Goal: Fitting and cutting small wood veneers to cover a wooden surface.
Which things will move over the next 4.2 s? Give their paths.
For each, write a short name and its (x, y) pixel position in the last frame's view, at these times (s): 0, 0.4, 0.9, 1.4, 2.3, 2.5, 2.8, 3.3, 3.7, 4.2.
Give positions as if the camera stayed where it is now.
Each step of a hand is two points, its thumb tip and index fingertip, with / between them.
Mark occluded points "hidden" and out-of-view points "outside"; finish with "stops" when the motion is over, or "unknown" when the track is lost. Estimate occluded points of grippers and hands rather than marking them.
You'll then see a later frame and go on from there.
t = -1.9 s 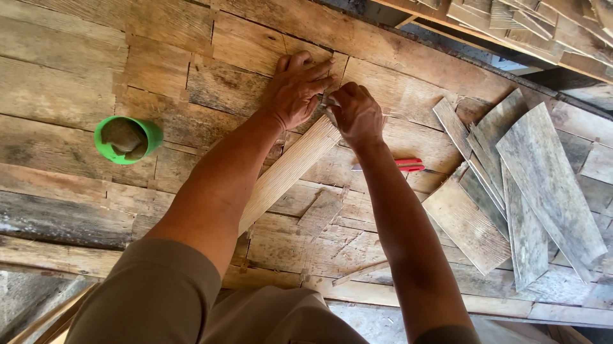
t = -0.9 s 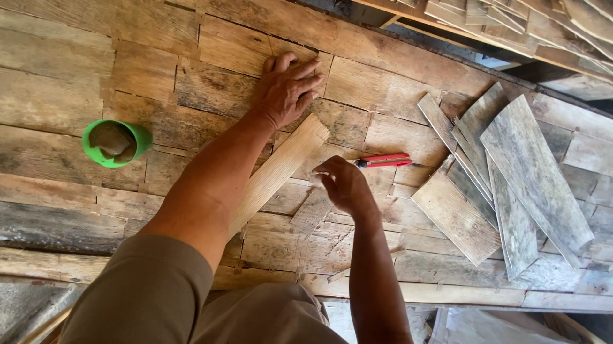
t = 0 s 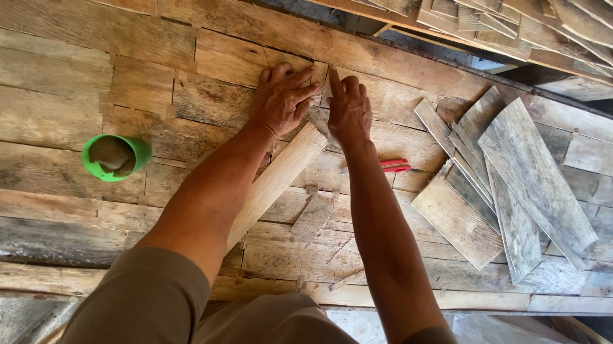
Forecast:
long pale veneer plank: (274, 182) (274, 182) (274, 182) (274, 182) (274, 182) (274, 182) (274, 182) (283, 188) (278, 203) (302, 218)
left hand: (311, 101)/(316, 85) (308, 101)/(313, 85) (299, 93)/(313, 77) (303, 96)/(309, 76) (285, 95)/(313, 73) (284, 86)/(312, 72) (283, 86)/(315, 72) (277, 174)/(265, 153) (259, 228)/(239, 195) (265, 233)/(245, 202)
right hand: (329, 101)/(333, 70) (319, 94)/(326, 58) (311, 104)/(330, 57) (312, 100)/(328, 54) (347, 156)/(354, 134) (351, 205)/(357, 188) (362, 246)/(367, 231) (365, 250)/(370, 237) (356, 256)/(362, 243) (342, 275)/(348, 260)

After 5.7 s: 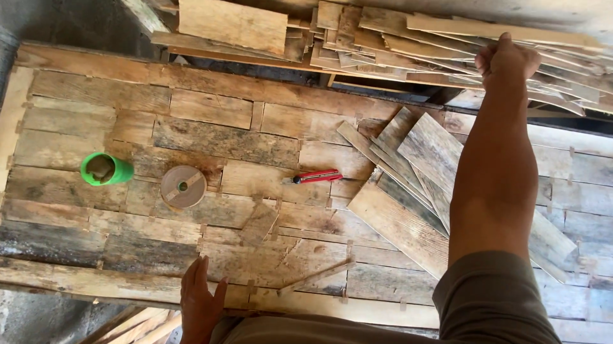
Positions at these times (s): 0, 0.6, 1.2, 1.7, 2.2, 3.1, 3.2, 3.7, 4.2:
long pale veneer plank: (503, 33) hidden hidden hidden hidden hidden hidden (484, 1) (484, 1)
small rectangular veneer offcut: (259, 223) (259, 223) (255, 195) (258, 201) (288, 207) (313, 172) (316, 141) (291, 1) hidden
thin veneer strip: (316, 277) (316, 277) (296, 246) (358, 252) hidden hidden hidden hidden hidden
left hand: (225, 278)/(205, 256) (241, 229)/(233, 208) (252, 213)/(238, 184) (252, 209)/(252, 208) (280, 217)/(271, 194) (252, 245)/(241, 227) (241, 261)/(232, 245) (225, 296)/(217, 286) (206, 264)/(199, 256)
right hand: (513, 33)/(513, 44) (337, 189)/(332, 183) (319, 244)/(320, 236) (376, 242)/(373, 239) (404, 313)/(408, 317) (324, 182)/(322, 186) (327, 153)/(325, 157) (299, 11)/(290, 24) (323, 146)/(322, 139)

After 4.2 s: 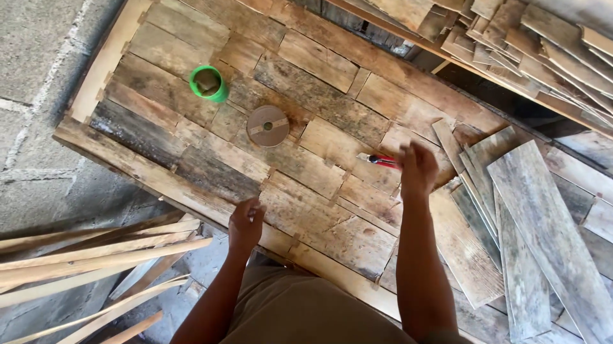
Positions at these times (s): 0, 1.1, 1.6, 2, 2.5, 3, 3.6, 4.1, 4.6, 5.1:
strip of brown paper tape: hidden hidden (259, 98) (262, 125) (265, 124) (286, 120) (265, 171) (273, 186) (280, 212) (285, 197)
left hand: (263, 207)/(257, 198) (247, 121)/(246, 117) (249, 100)/(250, 102) (253, 138)/(253, 134) (260, 128)/(263, 128) (289, 104)/(288, 111) (272, 155)/(272, 152) (267, 187)/(274, 181) (272, 201)/(278, 197) (285, 217)/(292, 212)
right hand: (410, 149)/(411, 143) (321, 224)/(325, 218) (303, 214)/(309, 207) (327, 185)/(333, 178) (322, 158)/(322, 155) (325, 262)/(325, 264) (373, 271)/(373, 275) (358, 220)/(364, 219) (361, 225)/(362, 223) (372, 178)/(380, 165)

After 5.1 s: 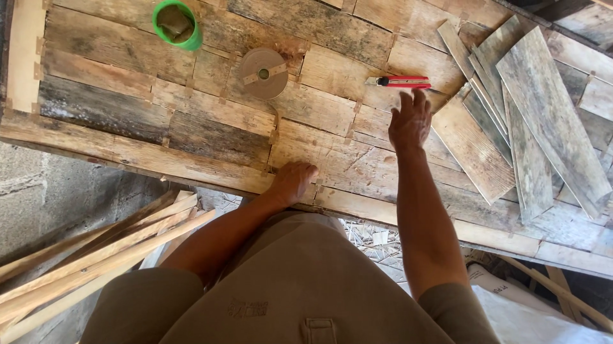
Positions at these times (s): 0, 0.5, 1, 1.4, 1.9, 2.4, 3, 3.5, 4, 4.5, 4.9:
red utility knife: (402, 82) (388, 87) (364, 139) (347, 143) (344, 142) (353, 151) (358, 154) (346, 147) (342, 142) stops
strip of brown paper tape: (308, 158) (308, 140) (321, 121) (324, 121) (324, 123) (327, 123) (327, 119) (319, 128) (323, 122) stops
left hand: (309, 179)/(314, 173) (307, 143)/(309, 136) (318, 127)/(325, 113) (320, 128)/(329, 114) (320, 129)/(332, 115) (327, 128)/(335, 114) (321, 124)/(325, 120) (321, 127)/(321, 121) (320, 129)/(327, 120) stops
right hand: (392, 112)/(400, 96) (394, 91)/(398, 85) (369, 143)/(364, 134) (354, 150)/(347, 134) (356, 153)/(346, 133) (361, 165)/(355, 148) (361, 165)/(362, 150) (352, 155)/(348, 140) (348, 151)/(343, 136) (351, 153)/(342, 135) (348, 159)/(341, 136)

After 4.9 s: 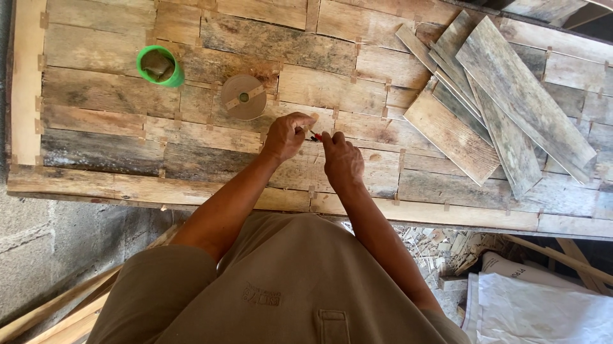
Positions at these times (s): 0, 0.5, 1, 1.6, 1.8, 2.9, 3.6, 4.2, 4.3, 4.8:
red utility knife: (320, 138) (330, 145) (332, 144) (329, 139) (325, 138) (342, 142) (320, 135) (324, 136) (339, 135) (416, 154)
strip of brown paper tape: (309, 124) (311, 121) (311, 121) (296, 133) (301, 122) (318, 119) (305, 127) (311, 125) (310, 125) (303, 128)
left hand: (303, 130)/(312, 121) (305, 132)/(306, 128) (305, 133)/(306, 130) (300, 124)/(300, 117) (301, 127)/(303, 114) (312, 122)/(318, 110) (305, 131)/(311, 117) (306, 133)/(315, 120) (309, 134)/(313, 121) (304, 123)/(306, 123)
right hand: (336, 154)/(325, 135) (344, 158)/(335, 142) (343, 158)/(338, 142) (338, 152)/(335, 136) (335, 151)/(331, 135) (351, 155)/(349, 140) (334, 145)/(326, 131) (341, 147)/(332, 135) (352, 151)/(348, 140) (417, 162)/(419, 158)

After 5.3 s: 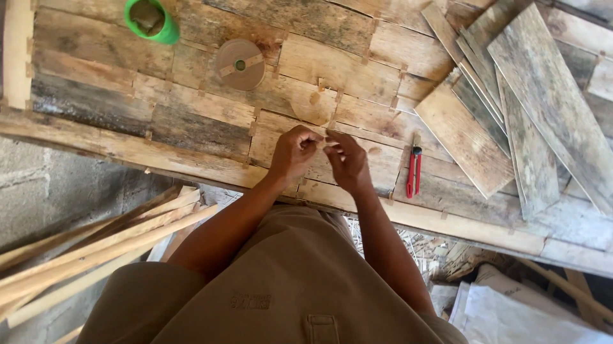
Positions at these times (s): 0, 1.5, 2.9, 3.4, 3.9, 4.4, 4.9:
strip of brown paper tape: (324, 143) (124, 25) (113, 12) (125, 21) (129, 24) (153, 33) (284, 28)
left hand: (313, 141)/(317, 139) (123, 32)/(110, 18) (96, 7)/outside (122, 25)/(92, 5) (118, 28)/(89, 9) (150, 28)/(129, 16) (268, 33)/(255, 12)
right hand: (329, 146)/(328, 133) (126, 18)/(128, 5) (125, 10)/outside (133, 17)/outside (137, 15)/(154, 14) (158, 24)/(164, 25) (299, 30)/(302, 32)

